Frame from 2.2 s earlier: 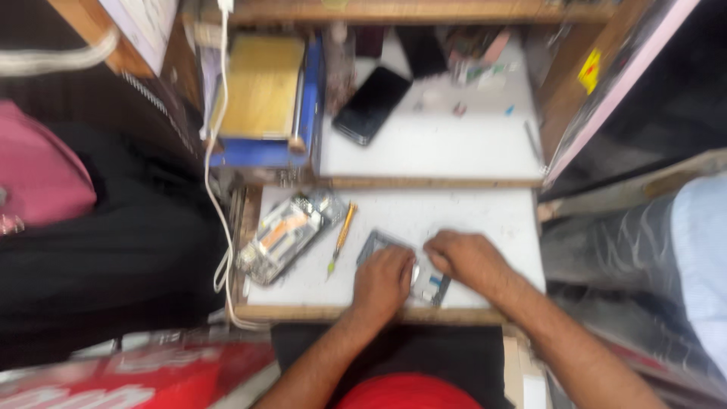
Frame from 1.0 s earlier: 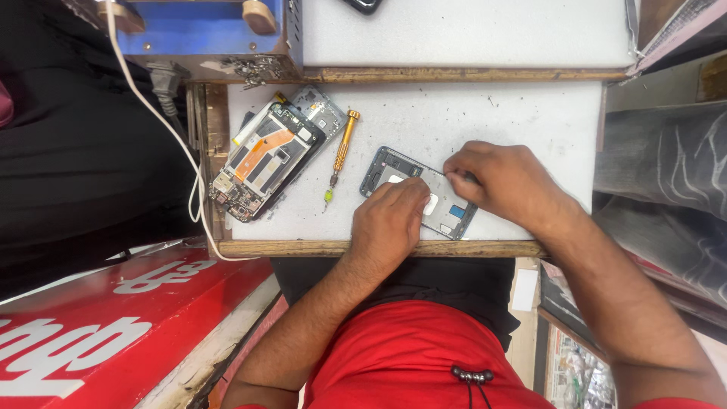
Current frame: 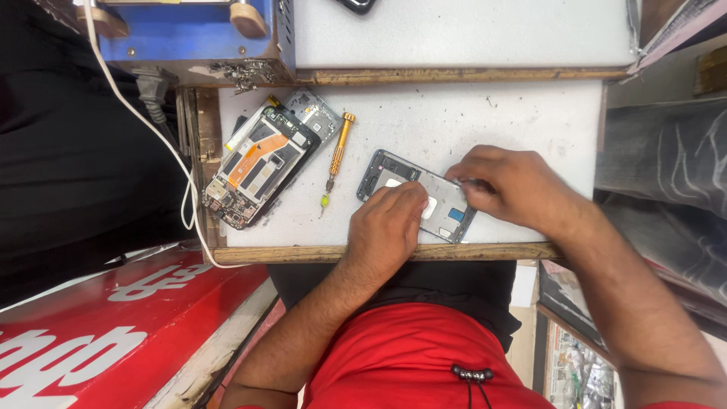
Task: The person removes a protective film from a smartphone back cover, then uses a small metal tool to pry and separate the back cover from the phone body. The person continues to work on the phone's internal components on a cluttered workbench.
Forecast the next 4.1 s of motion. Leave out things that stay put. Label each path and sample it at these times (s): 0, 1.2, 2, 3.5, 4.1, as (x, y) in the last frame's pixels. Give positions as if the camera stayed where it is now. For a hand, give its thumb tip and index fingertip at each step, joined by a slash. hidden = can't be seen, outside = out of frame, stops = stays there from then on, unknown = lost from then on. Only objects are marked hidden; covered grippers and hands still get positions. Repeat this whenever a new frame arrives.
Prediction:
right hand: (466, 190)/(451, 175) (474, 194)/(467, 179) (463, 189)/(460, 180) (431, 172)/(434, 169) (439, 167)/(429, 156)

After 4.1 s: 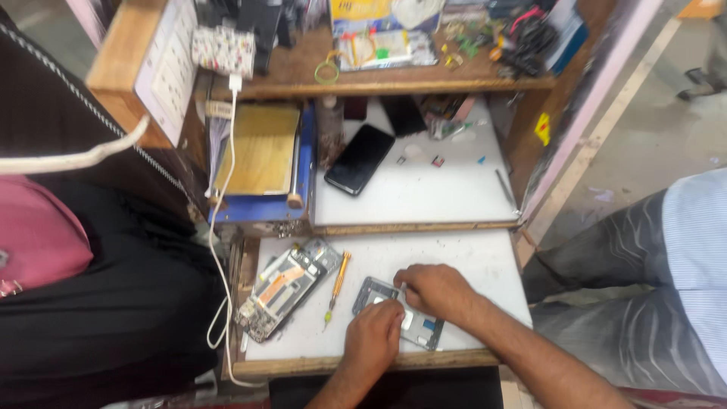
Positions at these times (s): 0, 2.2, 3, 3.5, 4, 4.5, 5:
grey phone frame with white label: (398, 312) (415, 311) stops
black phone back cover: hidden hidden hidden (589, 132) (463, 182) (451, 183) (432, 218)
silver phone battery with green sticker: hidden hidden (572, 170) (497, 204) (480, 198) (475, 188) (489, 212)
left hand: (400, 316)/(400, 313) outside unknown
right hand: (409, 293)/(401, 286) outside (605, 203)/(619, 203) (516, 237)/(518, 234) (483, 228)/(486, 224) (479, 223)/(483, 211) (507, 275)/(498, 282)

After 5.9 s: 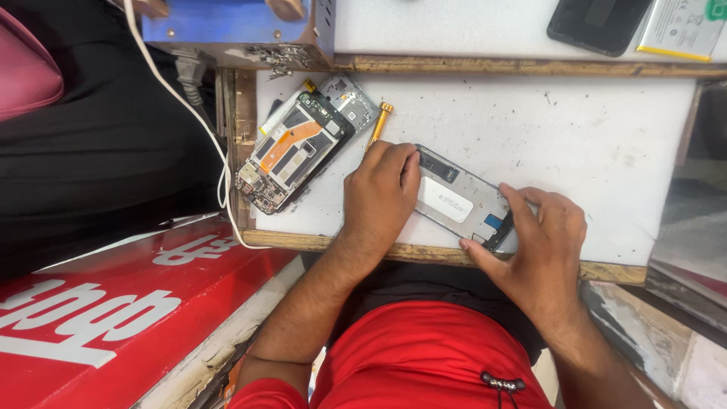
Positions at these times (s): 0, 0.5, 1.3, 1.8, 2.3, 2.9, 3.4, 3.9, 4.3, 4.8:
grey phone frame with white label: (454, 199) (463, 188) (458, 205) (455, 210) (455, 209) (448, 211) (407, 197) (396, 183) stops
left hand: (417, 159)/(412, 149) (426, 153)/(420, 144) (428, 157)/(424, 152) (427, 160)/(423, 155) (438, 160)/(433, 159) (441, 190)/(440, 183) (429, 213)/(429, 210) (433, 211)/(428, 208) stops
right hand: (464, 249)/(507, 191) (467, 248)/(514, 191) (469, 252)/(512, 194) (469, 252)/(510, 196) (471, 253)/(511, 195) (478, 245)/(509, 192) (439, 151)/(437, 138) (425, 145)/(432, 134) (431, 147)/(425, 129) (431, 140)/(429, 129)

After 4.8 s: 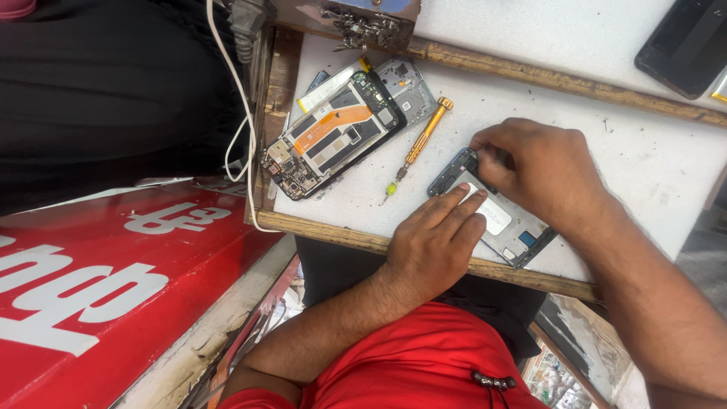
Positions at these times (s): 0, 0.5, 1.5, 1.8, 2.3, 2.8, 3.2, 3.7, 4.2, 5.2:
left hand: (477, 224)/(471, 221) (476, 224)/(471, 220) (473, 223)/(470, 220) (471, 222)/(470, 221) (481, 230)/(469, 224) (477, 232)/(468, 227) (474, 229)/(468, 221) (510, 236)/(520, 222) (539, 231)/(534, 223) (497, 198)/(492, 195)
right hand: (482, 155)/(479, 143) (476, 156)/(477, 145) (469, 162)/(474, 144) (479, 169)/(480, 151) (520, 139)/(532, 133) (572, 231)/(586, 218) (544, 220)/(539, 210) (495, 275)/(552, 227) (493, 270)/(549, 225) (488, 269)/(542, 226)

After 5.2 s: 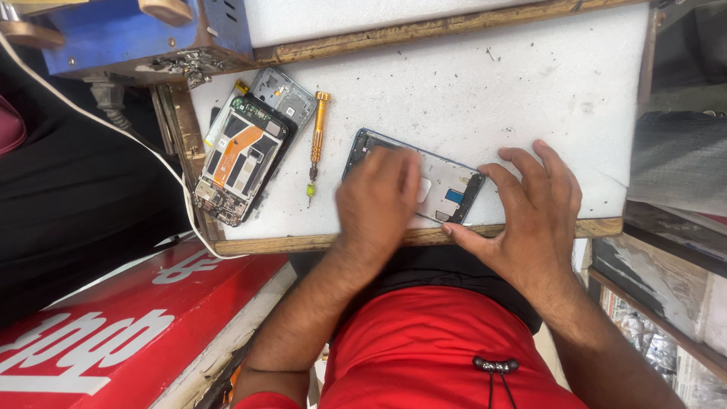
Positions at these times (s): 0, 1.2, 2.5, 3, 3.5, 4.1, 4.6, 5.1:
left hand: (418, 159)/(413, 158) (441, 162)/(435, 170) (381, 207)/(364, 205) (384, 208)/(367, 204) (385, 208)/(367, 204) (384, 209)/(365, 203) (424, 195)/(424, 185) (456, 185)/(449, 172)
right hand: (448, 231)/(487, 171) (450, 231)/(489, 170) (438, 161)/(445, 149) (436, 161)/(438, 151) (437, 162)/(434, 147) (445, 166)/(435, 146) (481, 209)/(494, 170) (451, 236)/(483, 172)

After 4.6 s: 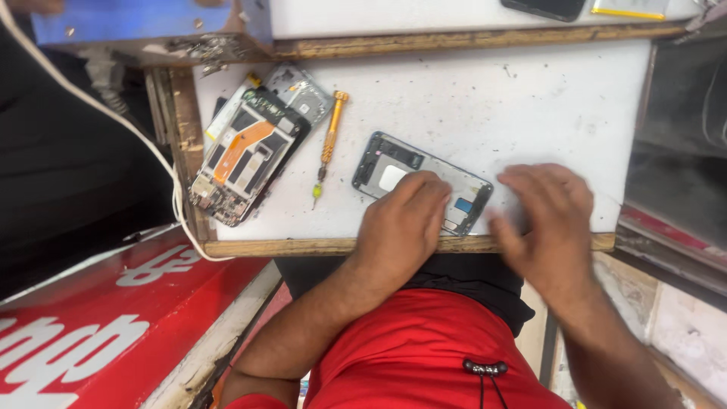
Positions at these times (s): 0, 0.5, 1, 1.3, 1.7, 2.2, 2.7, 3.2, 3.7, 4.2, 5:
left hand: (443, 200)/(444, 190) (470, 192)/(465, 179) (471, 190)/(468, 178) (475, 185)/(467, 182) (447, 171)/(442, 174) (471, 188)/(463, 186) (435, 166)/(427, 170) (400, 207)/(405, 194) (404, 213)/(404, 202) (405, 212)/(405, 199) (430, 176)/(426, 164)
right hand: (491, 216)/(507, 179) (458, 241)/(492, 180) (455, 242)/(492, 180) (455, 238)/(493, 180) (455, 241)/(493, 182) (457, 239)/(491, 184) (455, 243)/(494, 183) (464, 199)/(477, 171) (426, 139)/(427, 131) (426, 156)/(432, 148) (463, 169)/(466, 163)

